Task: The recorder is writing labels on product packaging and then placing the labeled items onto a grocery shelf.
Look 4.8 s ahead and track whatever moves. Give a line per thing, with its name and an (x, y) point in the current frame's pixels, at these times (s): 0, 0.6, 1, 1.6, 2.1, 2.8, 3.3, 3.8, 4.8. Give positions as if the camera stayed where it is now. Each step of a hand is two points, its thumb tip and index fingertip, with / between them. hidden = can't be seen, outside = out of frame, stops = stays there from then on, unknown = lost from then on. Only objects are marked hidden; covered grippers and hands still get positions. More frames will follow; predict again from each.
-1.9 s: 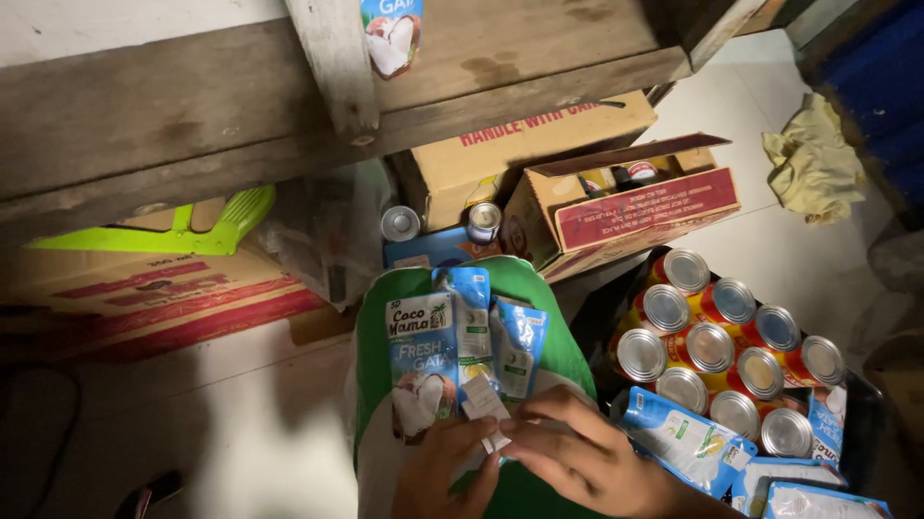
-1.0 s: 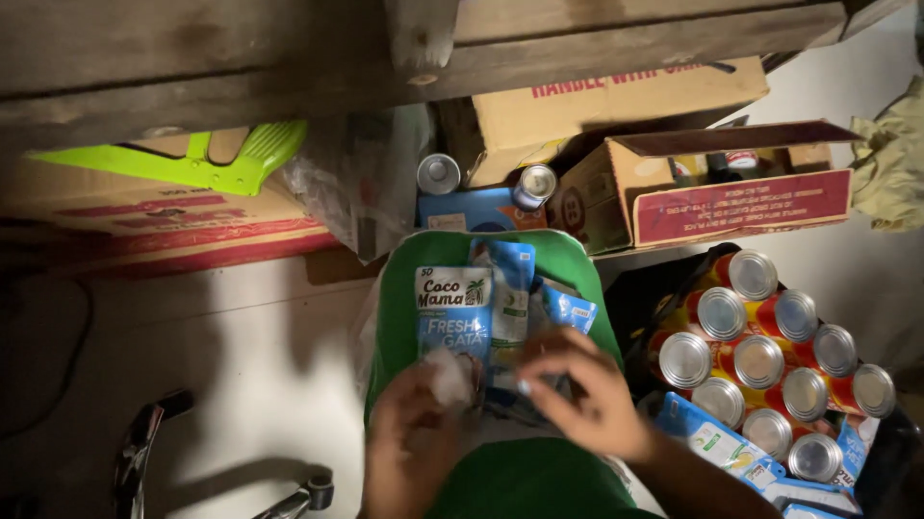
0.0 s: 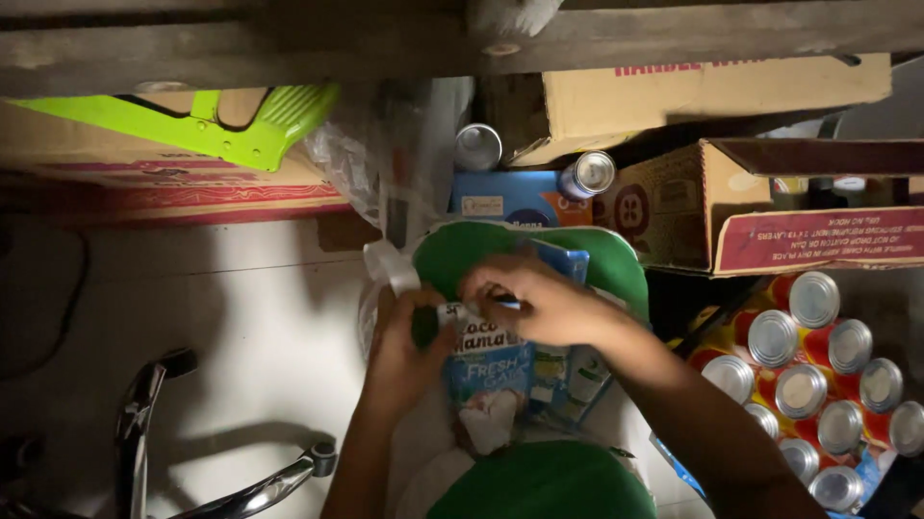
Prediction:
blue Coco Mama coconut cream pouch: (488, 372) (520, 369) (538, 367) (528, 382) (530, 378) (552, 320) (600, 275) (715, 145) outside
roll of white sticker labels: (390, 268) (448, 289) (467, 287) (461, 297) (457, 291) (447, 281) (502, 252) (585, 104) hidden
left hand: (450, 326)/(433, 302) (488, 332)/(486, 318) (502, 326)/(503, 307) (503, 334)/(505, 323) (501, 331)/(503, 330) (513, 333)/(493, 287) (542, 301)/(538, 285) (631, 162)/(634, 108) unknown
right hand: (484, 310)/(472, 303) (529, 321)/(516, 304) (544, 316)/(537, 304) (528, 333)/(536, 316) (533, 327)/(555, 300) (552, 326)/(551, 290) (595, 296)/(593, 249) (637, 182)/(664, 125) (733, 24)/outside

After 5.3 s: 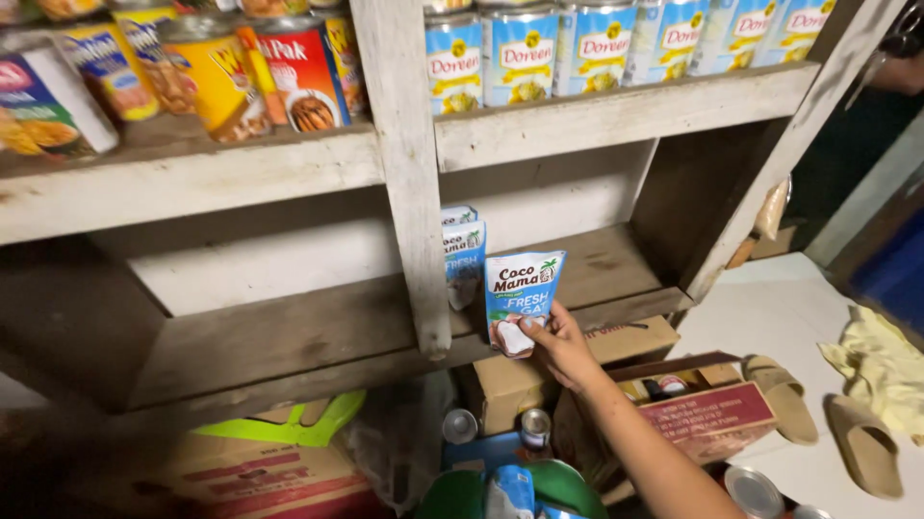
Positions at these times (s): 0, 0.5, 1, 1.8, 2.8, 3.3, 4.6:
blue Coco Mama coconut cream pouch: (521, 301) (498, 286) (479, 279) (473, 286) (471, 305) stops
left hand: (489, 492)/(470, 452) (486, 330)/(470, 307) (484, 328)/(450, 302) (516, 353)/(480, 326) outside/(517, 510) outside outside
right hand: (525, 321)/(520, 305) (499, 306)/(496, 286) (477, 300)/(474, 280) (471, 309)/(469, 282) (528, 355)/(541, 324) outside outside

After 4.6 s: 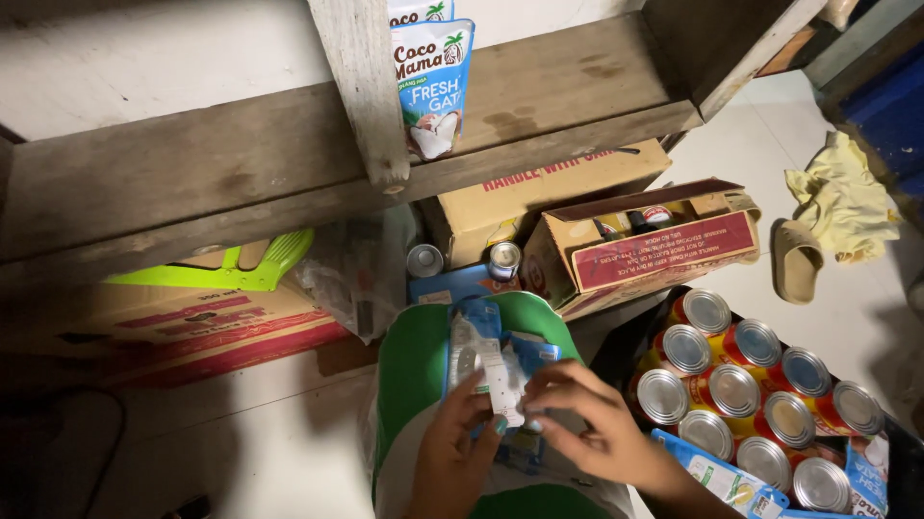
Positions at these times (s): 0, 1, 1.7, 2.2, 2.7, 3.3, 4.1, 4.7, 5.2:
blue Coco Mama coconut cream pouch: (474, 353) (474, 353) (474, 353) (469, 367) (467, 371) (490, 311) (505, 349) (505, 362) (510, 358)
roll of white sticker labels: (501, 389) (499, 391) (454, 397) hidden hidden (478, 469) stops
left hand: (496, 425)/(483, 374) (502, 427)/(504, 405) (465, 435)/(465, 404) outside/(484, 503) unknown
right hand: (536, 426)/(531, 405) (527, 433)/(527, 416) (525, 423)/(524, 415) (501, 442)/(491, 412) (500, 426)/(489, 419) (525, 299)/(562, 263) (561, 296)/(563, 289) (509, 327)/(509, 315) (505, 321)/(529, 294)

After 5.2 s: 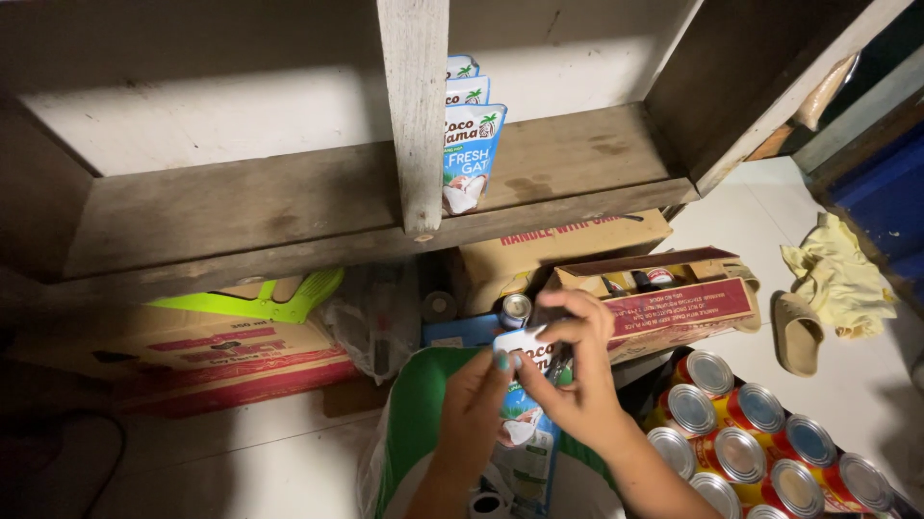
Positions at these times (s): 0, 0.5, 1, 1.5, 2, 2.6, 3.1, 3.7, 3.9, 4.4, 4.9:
blue Coco Mama coconut cream pouch: (525, 386) (524, 364) (525, 360) (517, 335) (522, 326) (571, 310) (573, 291) (558, 229) (535, 171) (550, 122) (506, 111)
left hand: (500, 354)/(528, 357) (487, 337)/(509, 335) (494, 313)/(512, 314) (521, 336)/(504, 323) (523, 335)/(513, 326) (565, 352)/(538, 342) (569, 342)/(553, 299) (541, 272)/(528, 248) (542, 229)/(532, 199) (535, 185)/(496, 147) (509, 173)/(477, 141)
right hand: (520, 358)/(542, 334) (516, 375)/(522, 341) (514, 396)/(511, 378) (557, 351)/(527, 332) (564, 341)/(544, 328) (604, 320)/(572, 314) (616, 259)/(596, 248) (596, 212)/(586, 196) (554, 225)/(554, 198) (543, 156)/(540, 138) (507, 143)/(503, 126)

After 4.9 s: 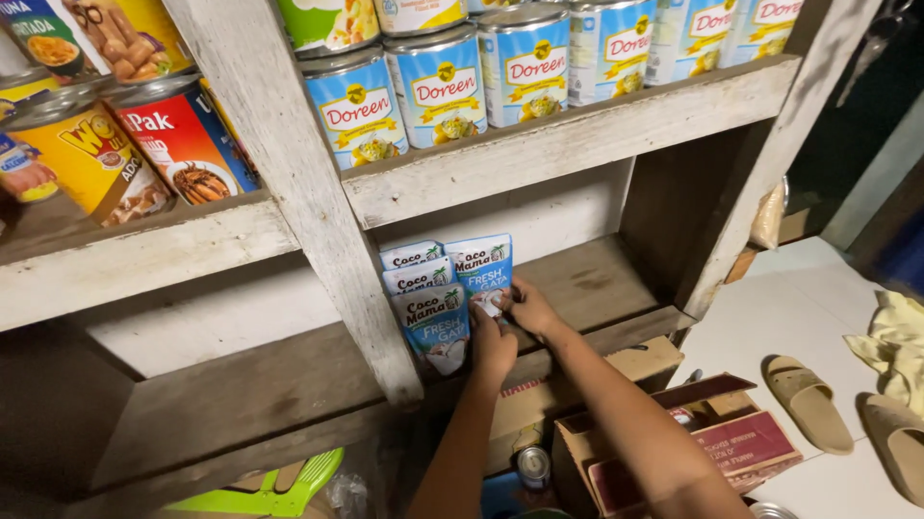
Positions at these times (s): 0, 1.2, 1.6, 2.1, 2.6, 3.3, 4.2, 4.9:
left hand: (502, 325)/(466, 299) (504, 324)/(469, 297) (520, 375)/(492, 321) outside outside outside outside outside
right hand: (493, 299)/(488, 283) (498, 297)/(491, 273) (518, 294)/(524, 265) (582, 388)/(586, 342) (612, 518)/(622, 468) outside outside outside

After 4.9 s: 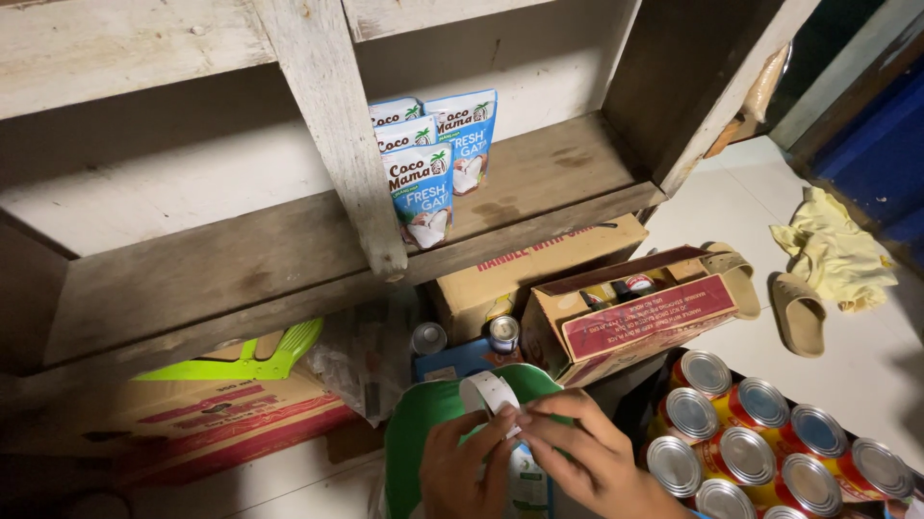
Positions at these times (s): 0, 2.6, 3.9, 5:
blue Coco Mama coconut cream pouch: (528, 482) (518, 451) (511, 420) (509, 439)
right hand: (527, 443)/(528, 421) (563, 485)/(548, 464) (574, 346)/(575, 335) (504, 394)/(507, 371)

